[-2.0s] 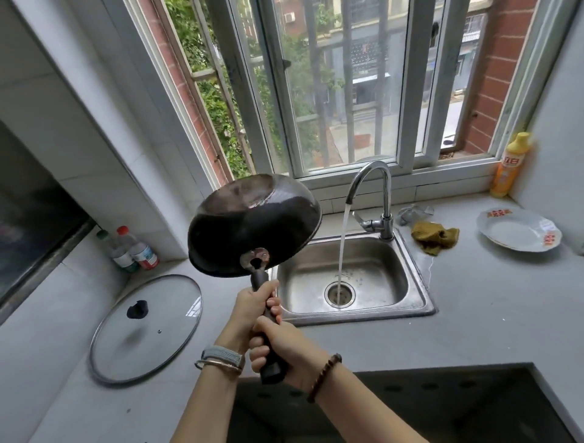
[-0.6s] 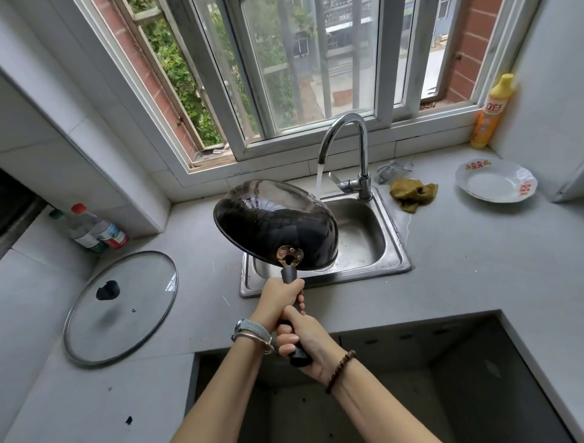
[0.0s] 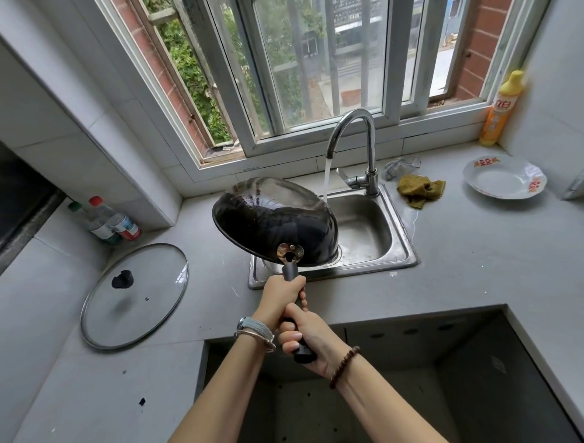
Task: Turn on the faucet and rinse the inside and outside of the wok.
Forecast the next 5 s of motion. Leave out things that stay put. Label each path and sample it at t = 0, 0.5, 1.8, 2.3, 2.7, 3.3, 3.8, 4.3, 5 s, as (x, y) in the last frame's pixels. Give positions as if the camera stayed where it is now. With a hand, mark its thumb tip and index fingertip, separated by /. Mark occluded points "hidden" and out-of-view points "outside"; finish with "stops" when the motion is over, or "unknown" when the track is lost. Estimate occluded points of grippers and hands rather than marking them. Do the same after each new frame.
black wok: (276, 222) (280, 226) (276, 232) (242, 224) (235, 220) (243, 208) (298, 196) (312, 204) (273, 206)
left hand: (303, 284)/(302, 292) (311, 284)/(309, 293) (312, 289)/(312, 299) (285, 281)/(287, 292) (276, 277)/(278, 287) (282, 265)/(284, 273) (338, 246)/(344, 254) (358, 249)/(363, 253) (321, 257)/(332, 268)
right hand: (279, 315)/(290, 318) (288, 320)/(301, 313) (289, 325)/(300, 323) (263, 316)/(274, 319) (253, 309)/(263, 310) (265, 294)/(277, 289) (334, 279)/(340, 276) (363, 281)/(367, 277) (321, 292)/(333, 286)

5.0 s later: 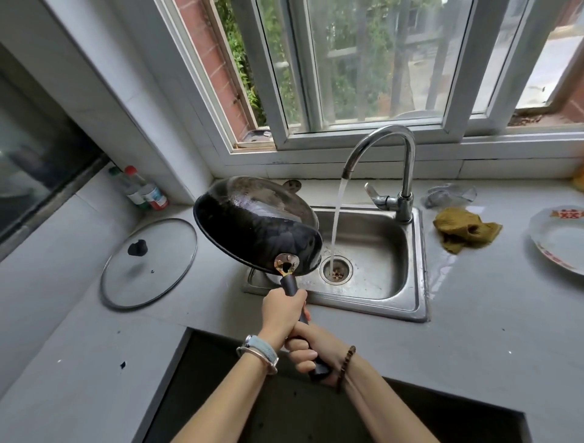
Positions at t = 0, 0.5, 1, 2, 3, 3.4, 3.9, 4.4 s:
black wok: (258, 225) (236, 232) (215, 257) (287, 278) (290, 247) (286, 243) (314, 225) (325, 233)
left hand: (300, 292)/(306, 310) (280, 301)/(283, 320) (250, 332)/(247, 348) (304, 349)/(295, 354) (309, 296)/(302, 302) (310, 286)/(301, 288) (344, 261)/(340, 271) (351, 268)/(347, 280)
right hand: (283, 334)/(296, 332) (257, 339)/(267, 335) (210, 367)/(216, 363) (249, 370)/(253, 376) (261, 302)/(262, 307) (270, 291)/(279, 294) unknown

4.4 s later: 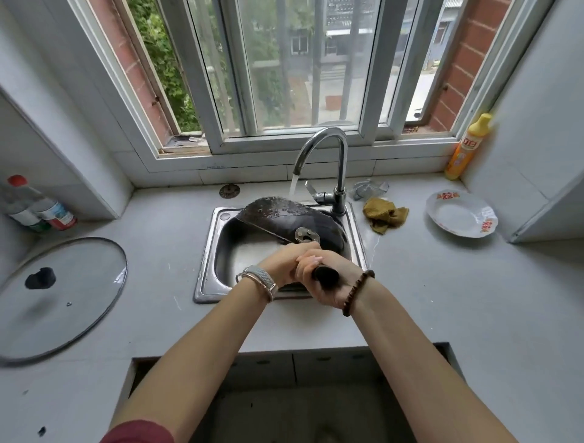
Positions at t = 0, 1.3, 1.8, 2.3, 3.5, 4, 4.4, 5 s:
black wok: (292, 222) (209, 226) (199, 223) (191, 224) (202, 235) (182, 209) (155, 203) (167, 230)
left hand: (318, 251)/(318, 261) (238, 269)/(230, 279) (231, 273)/(226, 282) (221, 279)/(218, 292) (216, 297)/(203, 311) (215, 260)/(208, 272) (212, 264)/(198, 285) (221, 293)/(222, 300)

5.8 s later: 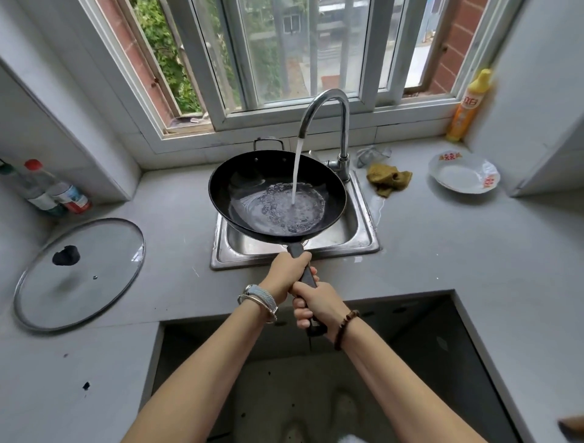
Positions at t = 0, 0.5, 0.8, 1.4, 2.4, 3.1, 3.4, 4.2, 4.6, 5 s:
black wok: (277, 196) (258, 200) (293, 198) (262, 209) (258, 216) (269, 209) (251, 193) (224, 167) (222, 151) (227, 136)
left hand: (308, 258)/(309, 266) (293, 261)/(292, 266) (320, 258)/(320, 263) (294, 271)/(292, 276) (288, 268)/(288, 273) (293, 264)/(294, 269) (276, 251)/(282, 256) (256, 232)/(251, 250) (241, 227)/(232, 242) (239, 223)/(230, 242)
right hand: (290, 292)/(298, 287) (274, 295)/(282, 296) (301, 291)/(309, 289) (274, 307)/(276, 308) (268, 300)/(277, 295) (272, 294)/(285, 288) (258, 276)/(278, 272) (239, 256)/(262, 263) (227, 250)/(250, 265) (231, 248)/(246, 264)

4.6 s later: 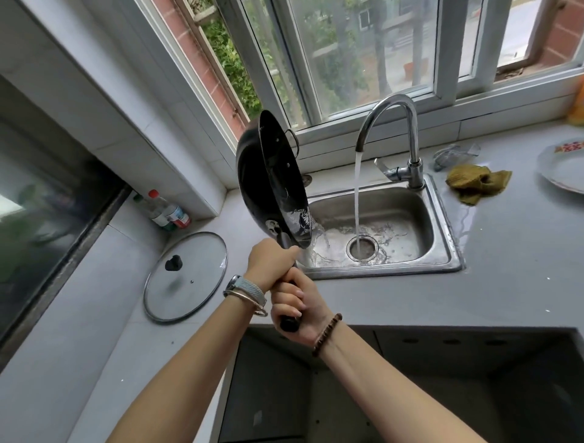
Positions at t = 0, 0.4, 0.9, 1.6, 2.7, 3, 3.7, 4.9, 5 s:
black wok: (274, 181) (274, 169) (275, 169) (268, 162) (262, 173) (260, 172) (264, 203) (262, 241) (262, 240)
left hand: (294, 248)/(287, 263) (292, 245)/(284, 262) (291, 248)/(282, 263) (284, 243)/(280, 262) (275, 246)/(266, 262) (272, 247)/(262, 261) (280, 266)/(283, 281) (290, 295)/(288, 301) (290, 293)/(288, 300)
right hand: (277, 272)/(296, 289) (274, 275)/(291, 288) (270, 277)/(293, 293) (262, 265)/(281, 287) (254, 267)/(275, 288) (251, 272)/(271, 289) (256, 297)/(272, 298) (269, 329)/(273, 321) (268, 327)/(273, 320)

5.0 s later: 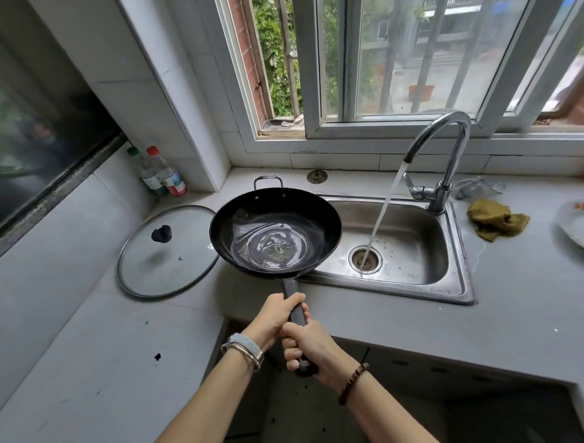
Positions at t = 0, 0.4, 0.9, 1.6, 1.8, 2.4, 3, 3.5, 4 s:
left hand: (304, 298)/(302, 306) (302, 292)/(300, 299) (296, 292)/(299, 298) (285, 302)/(296, 306) (280, 303)/(280, 295) (313, 234)/(310, 214) (350, 198)/(342, 177) stops
right hand: (281, 335)/(287, 327) (280, 327)/(283, 321) (275, 331)/(279, 327) (289, 307)/(281, 327) (301, 305)/(291, 317) (389, 235)/(393, 222) (429, 196)/(423, 181) (409, 188)/(399, 174) (429, 188)/(418, 179)

